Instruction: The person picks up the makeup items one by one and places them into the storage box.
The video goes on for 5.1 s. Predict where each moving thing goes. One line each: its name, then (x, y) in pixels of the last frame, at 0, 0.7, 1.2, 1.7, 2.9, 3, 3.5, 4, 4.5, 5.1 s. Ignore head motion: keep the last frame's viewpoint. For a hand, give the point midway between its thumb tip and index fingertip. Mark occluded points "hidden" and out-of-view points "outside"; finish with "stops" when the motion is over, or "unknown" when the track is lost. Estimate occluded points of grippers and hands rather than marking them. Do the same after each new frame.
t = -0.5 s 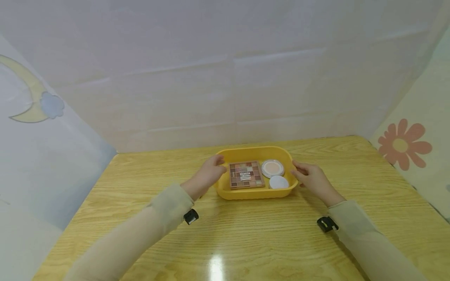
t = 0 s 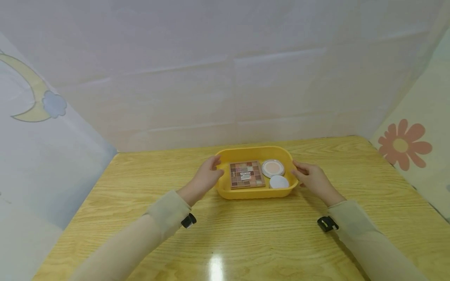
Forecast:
left hand: (227, 164) (219, 168) (214, 168) (211, 169) (198, 180) (197, 180) (198, 185) (199, 188) (199, 188) (199, 179)

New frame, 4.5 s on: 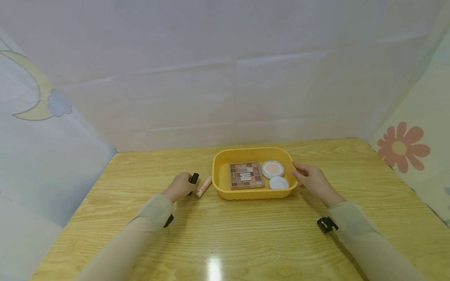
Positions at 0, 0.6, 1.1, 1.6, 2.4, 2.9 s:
black lipstick tube: (193, 182) (195, 180) (197, 178) (204, 175) (217, 170) (226, 166)
left hand: (199, 188) (200, 179) (203, 178) (210, 175) (224, 170) (230, 169)

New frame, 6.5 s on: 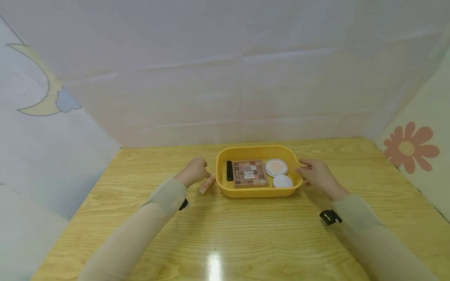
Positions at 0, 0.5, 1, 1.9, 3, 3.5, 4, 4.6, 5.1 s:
peach-pink cosmetic tube: (207, 184) (207, 184) (207, 184) (211, 183) (205, 174) (211, 168) (223, 161) (237, 156) (247, 155)
left hand: (212, 171) (209, 181) (210, 183) (216, 189) (209, 179) (215, 175) (227, 166) (241, 160) (251, 159)

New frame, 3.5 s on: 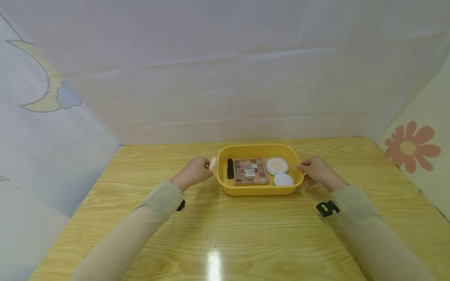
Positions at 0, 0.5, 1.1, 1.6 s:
peach-pink cosmetic tube: (212, 165) (224, 158) (238, 154) (248, 153)
left hand: (215, 173) (228, 164) (242, 158) (252, 157)

